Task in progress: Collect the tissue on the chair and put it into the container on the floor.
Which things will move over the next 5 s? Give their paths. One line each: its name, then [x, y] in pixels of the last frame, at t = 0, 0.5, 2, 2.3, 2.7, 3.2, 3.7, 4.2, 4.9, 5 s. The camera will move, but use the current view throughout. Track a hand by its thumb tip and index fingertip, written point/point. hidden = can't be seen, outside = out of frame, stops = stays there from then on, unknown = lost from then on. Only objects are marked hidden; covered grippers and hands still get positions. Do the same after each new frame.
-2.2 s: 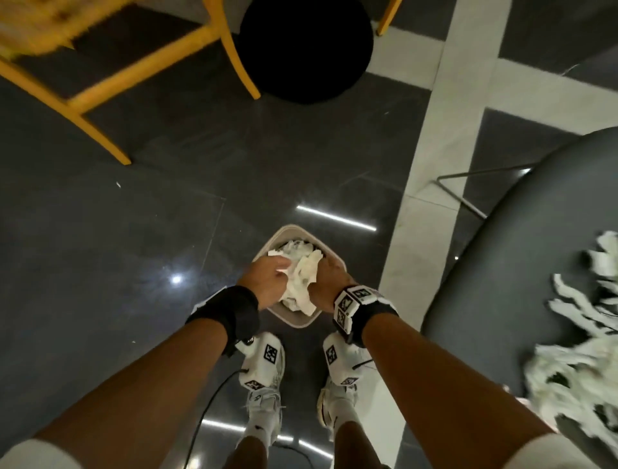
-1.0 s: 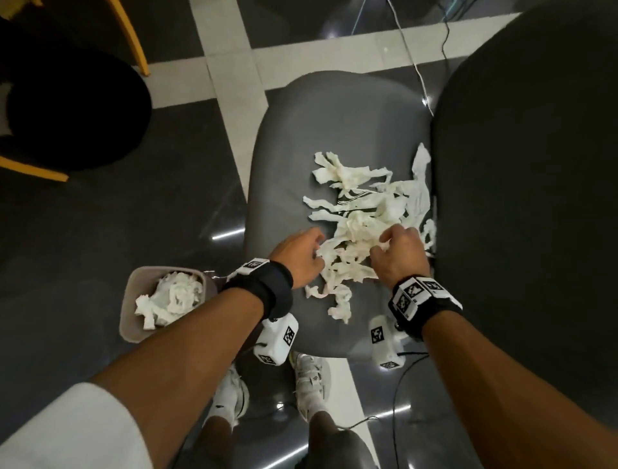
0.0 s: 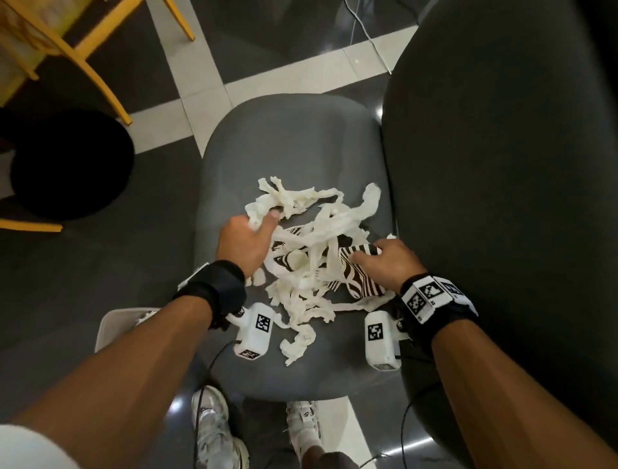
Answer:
white tissue bunch with zebra-striped paper: [321, 256] [325, 256] [125, 345] [145, 336] [139, 336] stops
white tissue strips with plastic forks: [288, 200] [288, 200] [288, 200] [288, 200] [288, 200] [288, 200] [288, 200] [320, 237] [319, 282] [316, 284]
left hand: [271, 213]/[258, 238] [297, 271]/[287, 238] [110, 345]/[111, 341] [139, 339]/[139, 335] [131, 342]/[107, 330] [113, 340]/[92, 332] [216, 259]/[214, 236] [305, 229]/[323, 204] [315, 332]/[306, 270] [297, 301]/[297, 278]
right hand: [354, 253]/[363, 263] [325, 272]/[340, 243] [101, 341]/[103, 335] [140, 364]/[131, 336] [135, 347]/[137, 326] [126, 300]/[124, 299] [265, 220]/[259, 217] [354, 247]/[363, 222] [351, 279]/[338, 259] [345, 278]/[333, 263]

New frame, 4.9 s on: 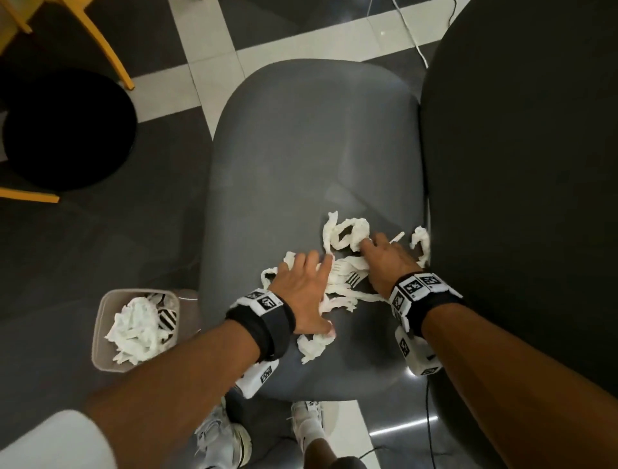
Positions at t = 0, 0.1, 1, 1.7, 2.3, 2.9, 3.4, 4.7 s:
white tissue strips with plastic forks: [338, 274] [335, 276] [347, 242] [348, 242] [331, 243] [299, 273] [115, 311] [141, 320]
left hand: [336, 329]/[327, 261] [316, 295]/[317, 269] [316, 252]/[319, 246] [318, 251]/[320, 245] [323, 257]/[317, 230] [291, 291]/[307, 272] [117, 319]/[125, 303] [134, 347]/[99, 314]
right hand: [376, 274]/[363, 251] [370, 272]/[357, 255] [369, 249]/[387, 220] [404, 231]/[414, 199] [355, 260]/[356, 228] [300, 286]/[304, 267] [116, 323]/[129, 300] [143, 323]/[147, 295]

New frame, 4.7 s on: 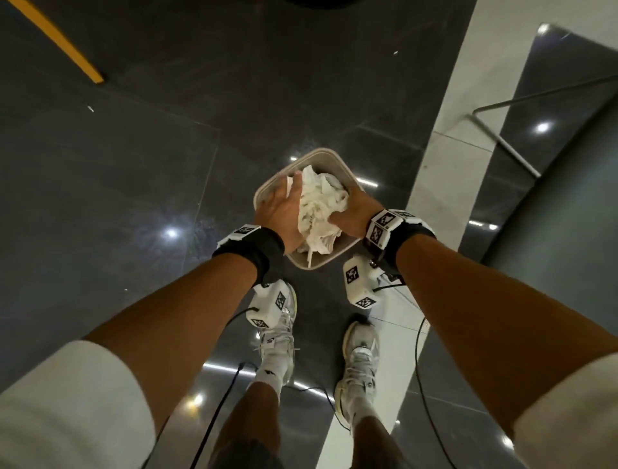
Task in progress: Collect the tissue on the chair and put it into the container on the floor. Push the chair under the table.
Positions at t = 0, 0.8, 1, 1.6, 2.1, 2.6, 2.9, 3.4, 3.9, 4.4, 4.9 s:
left hand: [309, 234]/[294, 172] outside/[266, 465] outside outside outside outside outside outside unknown
right hand: [333, 216]/[344, 185] outside/[504, 448] outside outside outside outside outside outside outside unknown

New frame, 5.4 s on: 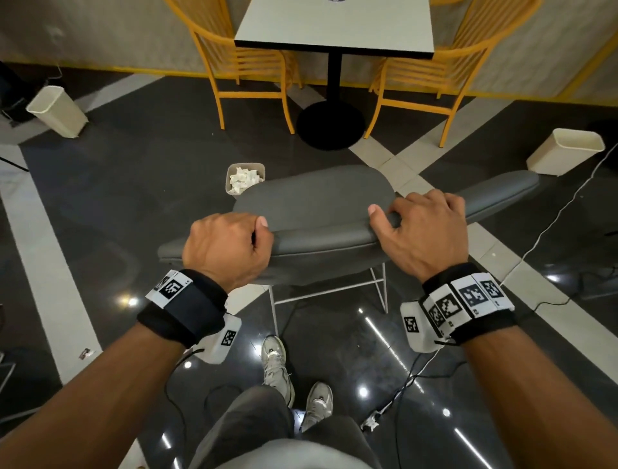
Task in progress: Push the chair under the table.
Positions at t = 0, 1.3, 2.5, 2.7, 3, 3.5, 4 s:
gray padded chair: [328, 227] [312, 232] [315, 154] [316, 148] [318, 128] [319, 106] [322, 106]
left hand: [258, 220]/[244, 246] [210, 204]/[203, 221] [235, 62]/[228, 77] [239, 47]/[233, 63] [251, 23]/[246, 39] outside/[256, 7] outside/[250, 9]
right hand: [377, 207]/[397, 230] [364, 202]/[378, 233] [349, 63]/[360, 85] [348, 49]/[358, 70] [352, 22]/[362, 43] outside/[361, 10] outside/[356, 12]

